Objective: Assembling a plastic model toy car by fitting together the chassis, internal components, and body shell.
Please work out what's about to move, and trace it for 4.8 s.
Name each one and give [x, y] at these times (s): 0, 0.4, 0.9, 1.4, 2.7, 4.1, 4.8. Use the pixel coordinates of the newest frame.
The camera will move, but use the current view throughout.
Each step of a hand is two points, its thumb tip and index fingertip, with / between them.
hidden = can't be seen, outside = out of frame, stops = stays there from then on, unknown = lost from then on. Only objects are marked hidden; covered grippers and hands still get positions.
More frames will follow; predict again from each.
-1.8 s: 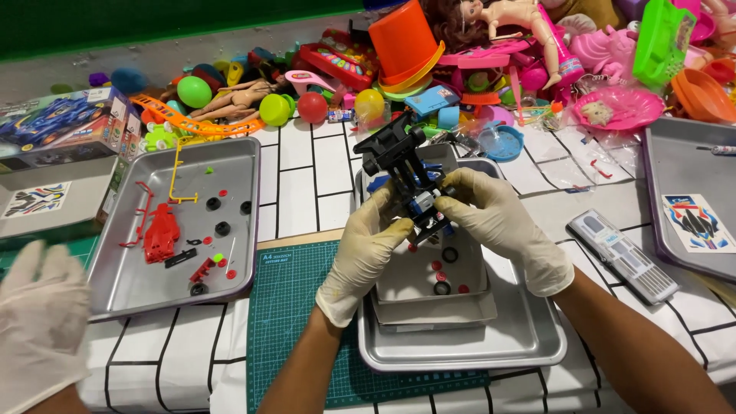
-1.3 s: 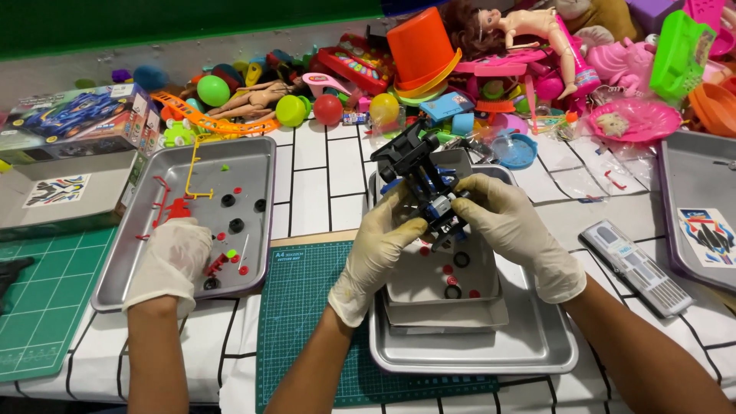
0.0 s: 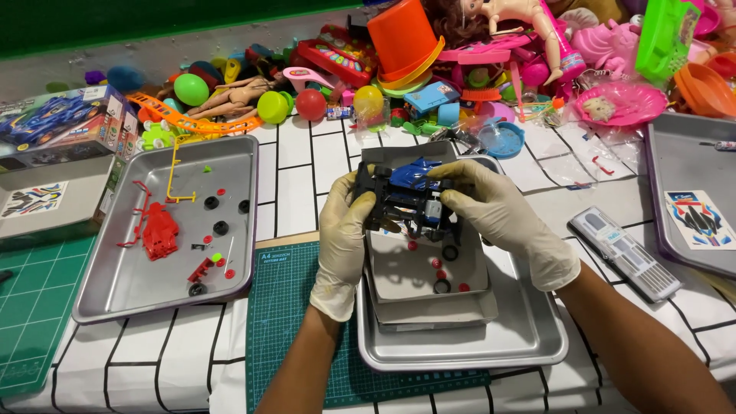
black toy car chassis: [400, 204] [426, 232] [424, 257] [417, 227] [417, 226] [413, 228] [383, 205]
left hand: [376, 193]/[370, 173] [365, 185]/[403, 166] [428, 227]/[425, 181] [397, 206]/[390, 181] [399, 215]/[391, 181] [401, 204]/[390, 175] [366, 201]/[342, 162]
right hand: [437, 197]/[430, 175] [443, 185]/[440, 155] [433, 195]/[425, 177] [440, 192]/[439, 164] [438, 190]/[441, 161] [436, 188]/[437, 201] [445, 198]/[446, 191]

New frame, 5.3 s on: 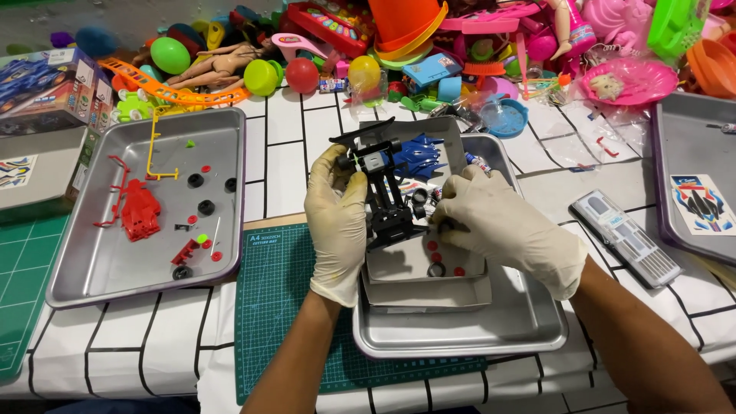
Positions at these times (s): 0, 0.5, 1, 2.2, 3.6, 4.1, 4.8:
black toy car chassis: [381, 186] [404, 198] [420, 199] [444, 196] [413, 219] [434, 222] [443, 189]
black rubber tire: [445, 229] [447, 167] [446, 162] hidden [451, 198] [469, 218] hidden
left hand: [362, 174]/[343, 146] [387, 178]/[375, 153] [404, 180]/[387, 157] [430, 196]/[410, 169] [404, 180]/[390, 160] [421, 189]/[410, 166] [466, 246]/[421, 143]
right hand: [445, 239]/[446, 222] [448, 175]/[445, 144] [435, 182]/[445, 142] [454, 161]/[457, 136] [449, 198]/[431, 153] [455, 242]/[429, 159] [434, 242]/[426, 139]

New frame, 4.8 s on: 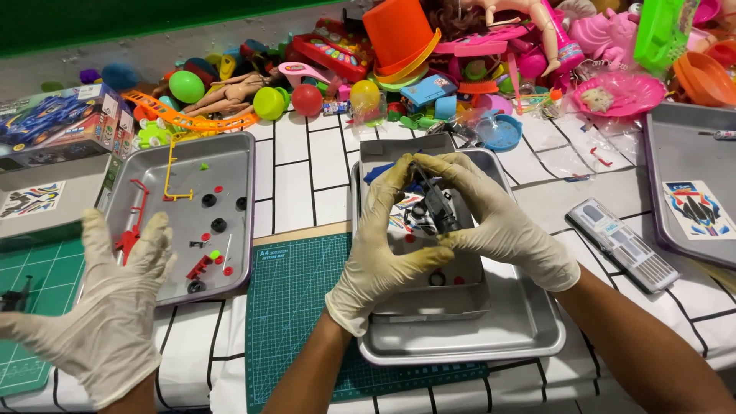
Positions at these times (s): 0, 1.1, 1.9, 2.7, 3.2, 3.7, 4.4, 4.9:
left hand: [455, 254]/[412, 161] [454, 261]/[412, 169] [458, 237]/[421, 170] [458, 269]/[389, 152] [446, 237]/[412, 163] [449, 240]/[421, 171] [450, 237]/[418, 167] [438, 228]/[404, 162]
right hand: [427, 252]/[417, 157] [420, 252]/[410, 166] [419, 252]/[410, 165] [433, 242]/[421, 158] [440, 242]/[424, 163] [445, 236]/[428, 165] [446, 232]/[434, 159] [442, 243]/[430, 157]

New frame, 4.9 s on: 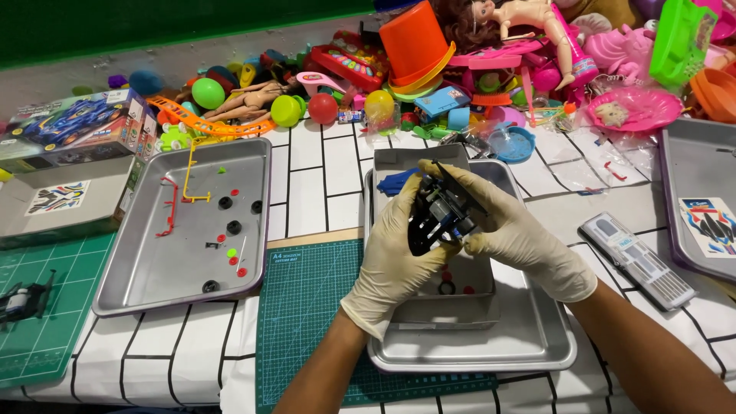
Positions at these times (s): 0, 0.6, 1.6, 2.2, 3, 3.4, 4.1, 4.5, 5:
black toy car chassis: [442, 214] [434, 212] [380, 213] [386, 214] [422, 223] [428, 225] [433, 230] [432, 214] [434, 216]
black rubber tire: hidden [467, 185] [395, 172] [399, 173] hidden hidden hidden hidden hidden
black rubber tire: hidden hidden [428, 231] [468, 178] [443, 213] [447, 215] [445, 228] stops
left hand: [448, 239]/[416, 174] [434, 217]/[403, 175] [366, 206]/[363, 190] [360, 193]/[370, 187] [434, 214]/[399, 175] [436, 221]/[408, 183] [443, 230]/[419, 184] [453, 240]/[419, 185] [458, 242]/[421, 185]
right hand: [452, 254]/[442, 170] [452, 195]/[448, 174] [439, 242]/[430, 229] [454, 187]/[456, 163] [431, 222]/[432, 195] [434, 227]/[434, 201] [437, 242]/[445, 205] [448, 231]/[451, 220] [450, 234]/[451, 219]

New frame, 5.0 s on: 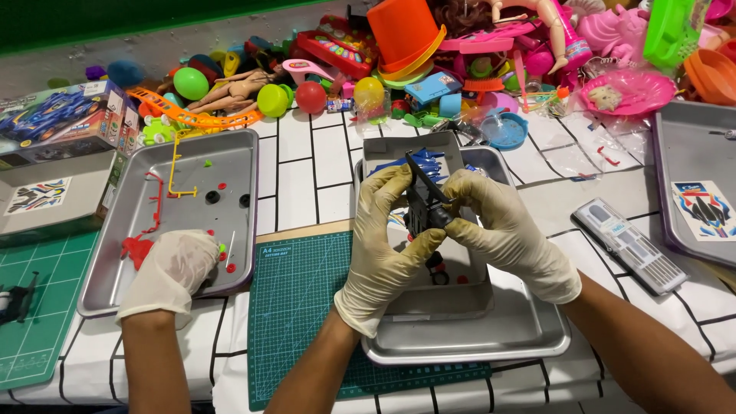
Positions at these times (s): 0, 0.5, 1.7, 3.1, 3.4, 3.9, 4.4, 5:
black toy car chassis: [424, 205] [427, 207] [428, 207] [426, 208] [410, 218] [409, 226] [430, 207] [418, 196]
black rubber tire: hidden hidden hidden hidden hidden [435, 202] [455, 179] [440, 168]
black rubber tire: [440, 215] hidden hidden hidden hidden [384, 204] [401, 179] [384, 172]
left hand: [448, 231]/[410, 173] [451, 232]/[415, 168] [445, 238]/[405, 170] [447, 233]/[403, 174] [393, 204]/[387, 161] [401, 173]/[419, 188] [427, 212]/[421, 193] [409, 197]/[406, 181]
right hand: [441, 223]/[443, 207] [442, 223]/[443, 212] [448, 242]/[431, 167] [439, 232]/[426, 170] [425, 222]/[423, 162] [427, 199]/[426, 177] [449, 174]/[458, 149] [450, 180]/[442, 173]

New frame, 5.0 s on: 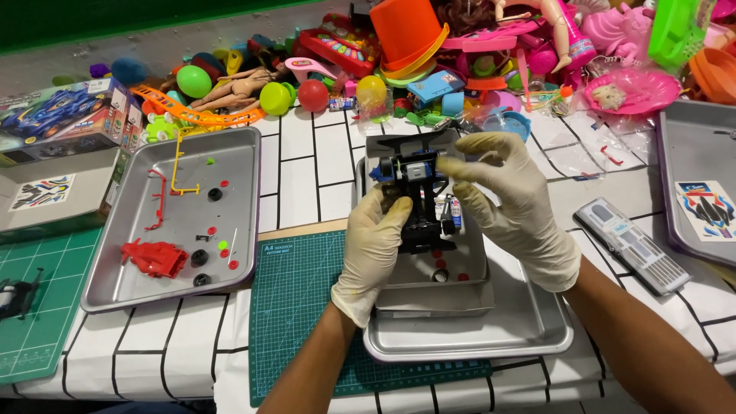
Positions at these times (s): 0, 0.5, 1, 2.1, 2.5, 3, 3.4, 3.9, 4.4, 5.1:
black toy car chassis: [421, 193] [423, 207] [419, 207] [426, 210] [394, 187] [396, 170] [382, 185] [319, 178] [366, 180] [383, 194]
black rubber tire: [443, 164] [454, 181] hidden [452, 175] [399, 143] [405, 125] [384, 142] [301, 136] [365, 140] [388, 152]
black rubber tire: [386, 169] [395, 172] hidden [396, 185] [355, 169] [351, 161] [339, 184] [278, 195] [328, 185] [338, 192]
black rubber tire: [440, 276] [440, 276] [440, 276] [440, 276] [440, 276] [440, 276] [440, 276] [441, 274] [442, 271] [438, 207]
left hand: [412, 193]/[409, 178] [411, 196]/[395, 155] [444, 223]/[407, 158] [405, 196]/[386, 158] [366, 182]/[349, 159] [378, 197]/[366, 169] [414, 207]/[417, 206] [353, 191]/[360, 190] [397, 195]/[404, 187] [412, 227]/[417, 213]
right hand: [453, 176]/[445, 170] [453, 175]/[452, 161] [434, 217]/[440, 172] [457, 166]/[452, 153] [424, 218]/[419, 197] [436, 200]/[431, 175] [430, 198]/[419, 185] [414, 278]/[391, 277] [445, 283]/[428, 271] [438, 200]/[429, 194]

